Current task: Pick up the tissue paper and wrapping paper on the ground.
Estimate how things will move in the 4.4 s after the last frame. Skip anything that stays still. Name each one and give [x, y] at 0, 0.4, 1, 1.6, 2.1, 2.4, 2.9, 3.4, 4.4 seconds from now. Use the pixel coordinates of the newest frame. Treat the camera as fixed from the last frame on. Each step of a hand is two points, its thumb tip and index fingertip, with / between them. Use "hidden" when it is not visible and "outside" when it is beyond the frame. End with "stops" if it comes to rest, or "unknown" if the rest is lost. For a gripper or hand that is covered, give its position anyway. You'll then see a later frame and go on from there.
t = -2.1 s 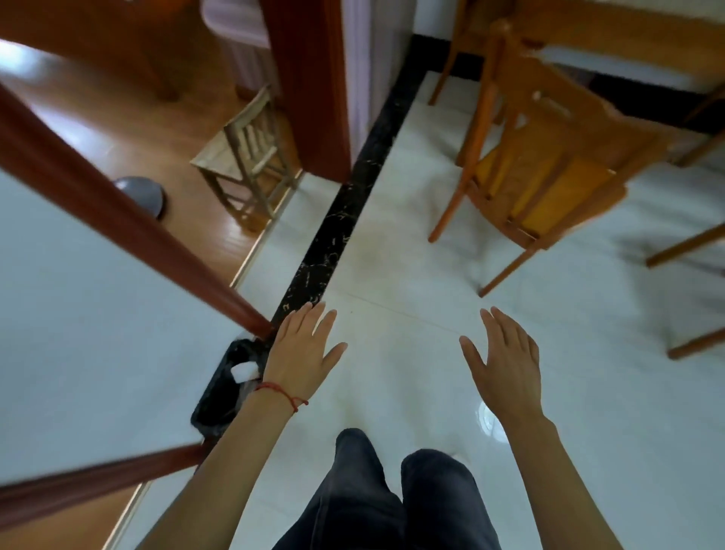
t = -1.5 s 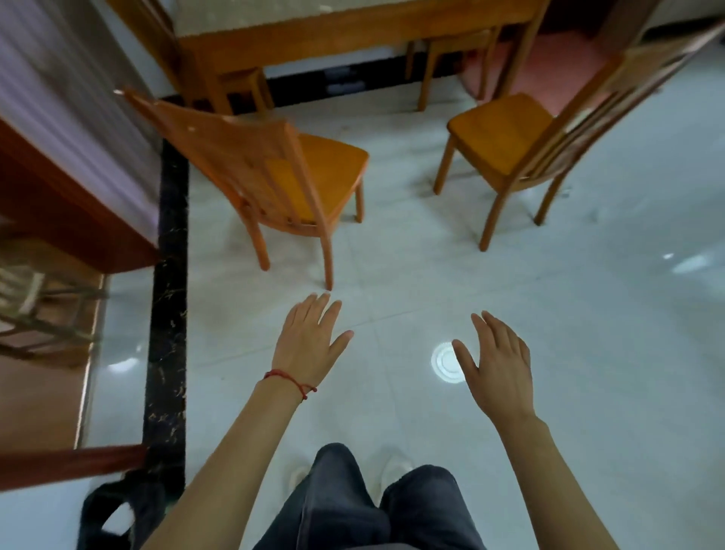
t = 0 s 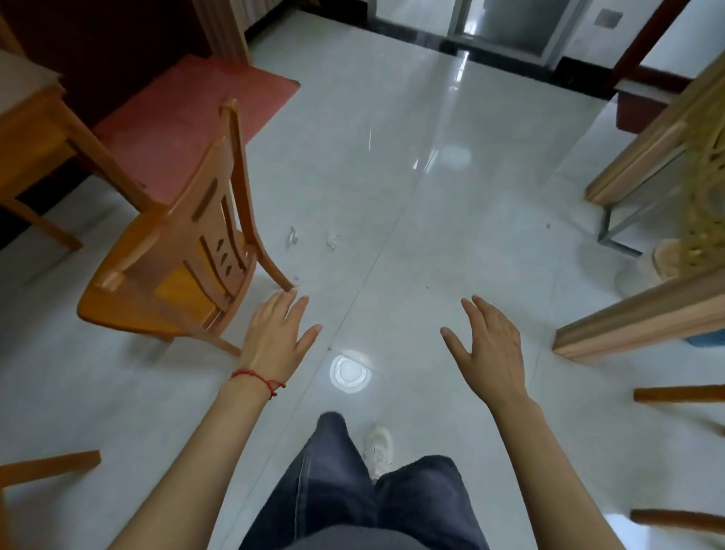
crumpled white tissue: [332, 240] [332, 240] [332, 240] [332, 240] [332, 240] [332, 240] [332, 240] [319, 229] [316, 215]
left hand: [318, 326]/[297, 309] [330, 201]/[311, 199] [298, 108]/[284, 118] [282, 111]/[267, 123] [289, 169]/[279, 179] [293, 202]/[285, 211] [302, 236]/[295, 242] [298, 231]/[291, 235] [291, 230]/[290, 230]
right hand: [445, 330]/[466, 303] [421, 199]/[436, 184] [363, 85]/[371, 80] [321, 85]/[318, 80] [314, 158]/[312, 153] [319, 201]/[319, 197] [327, 232]/[327, 226] [316, 222]/[314, 221] [314, 209]/[311, 208]

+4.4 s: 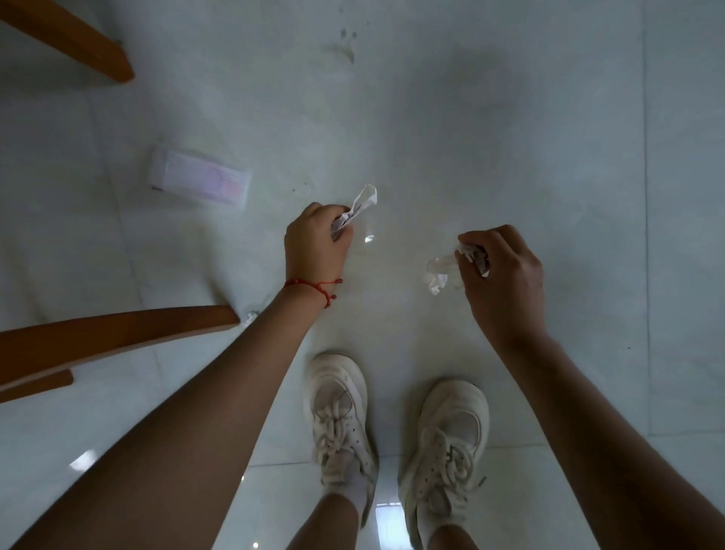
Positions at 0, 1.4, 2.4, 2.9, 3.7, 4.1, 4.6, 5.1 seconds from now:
crumpled white tissue: [451, 268] hidden hidden hidden hidden hidden hidden outside
crumpled white and yellow wrapper: [356, 210] hidden hidden hidden hidden hidden hidden outside

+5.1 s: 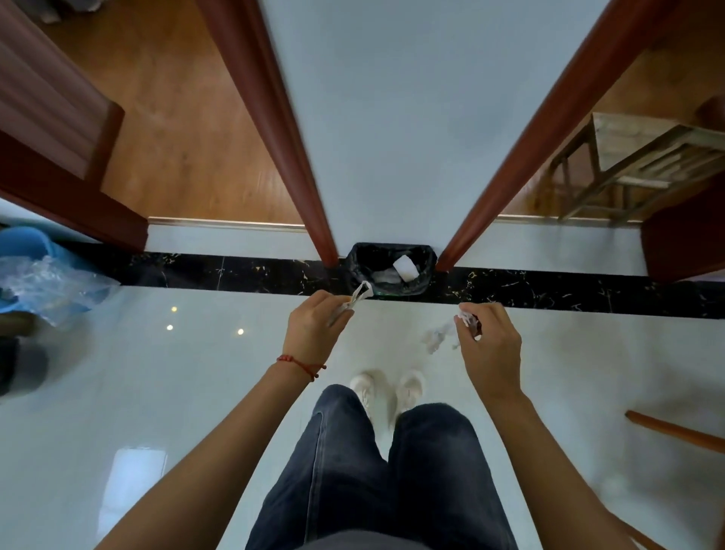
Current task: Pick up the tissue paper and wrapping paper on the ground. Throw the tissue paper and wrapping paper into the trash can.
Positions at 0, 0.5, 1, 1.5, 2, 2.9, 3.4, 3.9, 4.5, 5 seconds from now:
crumpled white tissue: [446, 332] [442, 297] [432, 298] [431, 292] [399, 271] [390, 271] [390, 271] [390, 271] hidden hidden
crumpled white and yellow wrapper: [356, 297] [370, 279] [388, 267] [386, 267] [377, 268] [377, 268] [377, 268] [377, 268] hidden hidden
left hand: [349, 312]/[346, 304] [373, 273]/[369, 268] [390, 259]/[387, 260] [388, 267]/[381, 254] [376, 285]/[365, 278] [379, 264]/[363, 262] [421, 285]/[403, 269] [576, 450]/[542, 394] outside outside
right hand: [459, 318]/[461, 306] [442, 271]/[444, 262] [432, 277]/[435, 269] [432, 271]/[434, 265] [403, 255]/[405, 250] [426, 267]/[438, 256] [484, 333]/[510, 321] outside outside outside

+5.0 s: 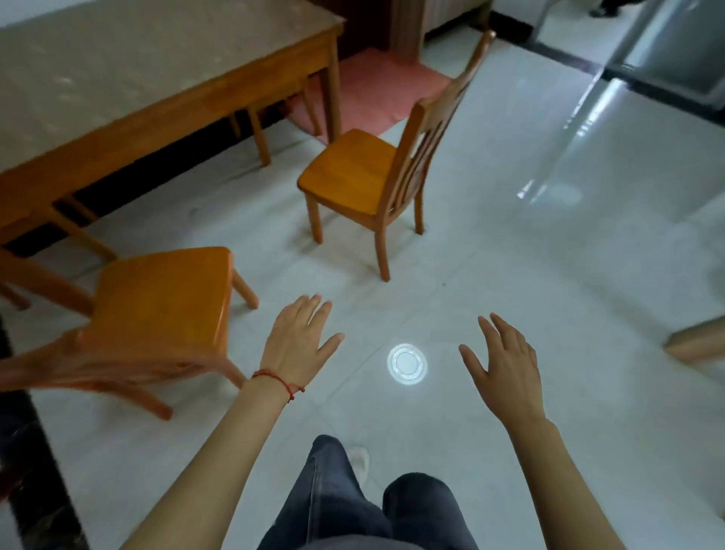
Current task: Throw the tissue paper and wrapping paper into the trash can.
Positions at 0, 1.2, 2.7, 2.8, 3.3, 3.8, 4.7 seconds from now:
left hand: [339, 334]/[320, 314] [553, 143]/[538, 132] [499, 28]/[480, 38] [488, 22]/[471, 35] [450, 1]/[438, 35] [463, 33]/[464, 62] [432, 167]/[433, 182]
right hand: [463, 350]/[483, 323] [643, 163]/[659, 157] [534, 7]/[529, 4] [520, 3]/outside outside [436, 23]/[422, 29] [407, 170]/[397, 173]

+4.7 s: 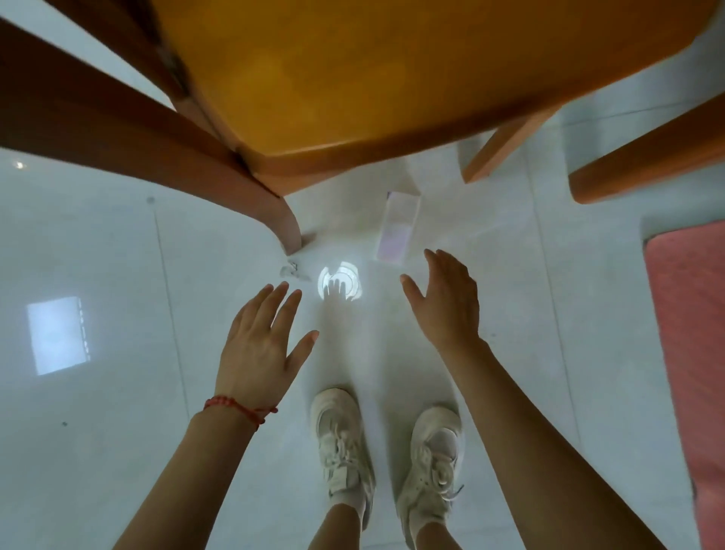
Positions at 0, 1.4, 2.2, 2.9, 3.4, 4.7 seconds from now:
translucent pink plastic packet: [397, 228] [385, 289] [406, 323] hidden hidden hidden
small whitish paper scrap: [291, 271] [298, 274] [304, 336] hidden hidden hidden
left hand: [318, 321]/[292, 301] [303, 280]/[286, 263] [317, 338]/[305, 328] unknown
right hand: [405, 275]/[429, 249] [384, 298]/[399, 270] [407, 332]/[425, 293] unknown

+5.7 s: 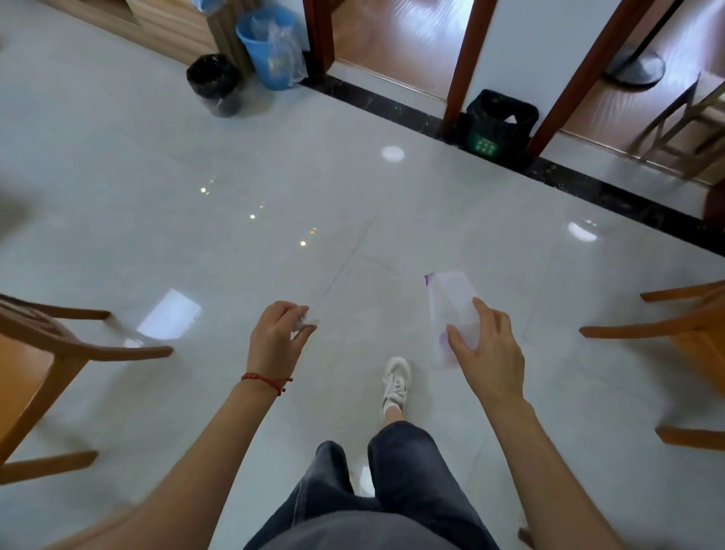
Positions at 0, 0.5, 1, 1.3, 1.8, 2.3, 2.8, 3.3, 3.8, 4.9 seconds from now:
translucent pink plastic packet: [453, 316] [496, 158] [532, 66] [563, 36] outside [565, 4] [532, 53] [520, 72] [527, 67] [527, 67]
small whitish paper scrap: [306, 322] [384, 176] [438, 73] [474, 45] [520, 11] [514, 18] [500, 62] [495, 81] [507, 82] hidden
left hand: [307, 334]/[302, 316] [385, 187]/[382, 170] [435, 82]/[438, 68] [471, 53]/[475, 40] [517, 17]/[520, 5] [512, 23]/[515, 14] [501, 64]/[500, 59] [496, 84]/[495, 79] [505, 86]/[506, 80] [531, 21]/[516, 26]
right hand: [452, 324]/[476, 298] [490, 179]/[512, 163] [525, 89]/[550, 88] [554, 59]/[579, 60] [586, 12]/[605, 8] [557, 29]/[568, 24] [531, 72]/[535, 64] [522, 84]/[530, 77] [534, 86]/[543, 86] [571, 33]/[578, 41]

